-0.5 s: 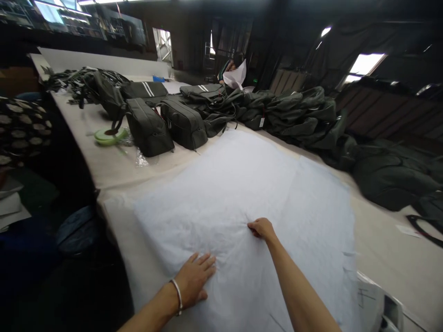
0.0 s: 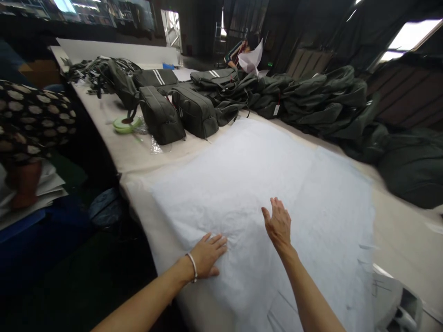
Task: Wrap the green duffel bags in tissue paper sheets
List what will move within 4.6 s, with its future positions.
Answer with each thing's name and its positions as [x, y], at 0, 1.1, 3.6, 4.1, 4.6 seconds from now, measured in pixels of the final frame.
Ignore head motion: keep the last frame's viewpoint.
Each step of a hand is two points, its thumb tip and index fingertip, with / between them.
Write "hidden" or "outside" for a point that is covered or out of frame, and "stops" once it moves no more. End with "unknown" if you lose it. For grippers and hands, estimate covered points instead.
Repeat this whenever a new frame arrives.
white tissue paper sheet: [256, 217] [199, 251] [215, 302] stops
left hand: [221, 277]/[230, 250] outside/[179, 312] [164, 315]/[183, 294] [160, 305]/[179, 284] [159, 313]/[182, 289]
right hand: [261, 212]/[267, 204] outside/[196, 313] unknown

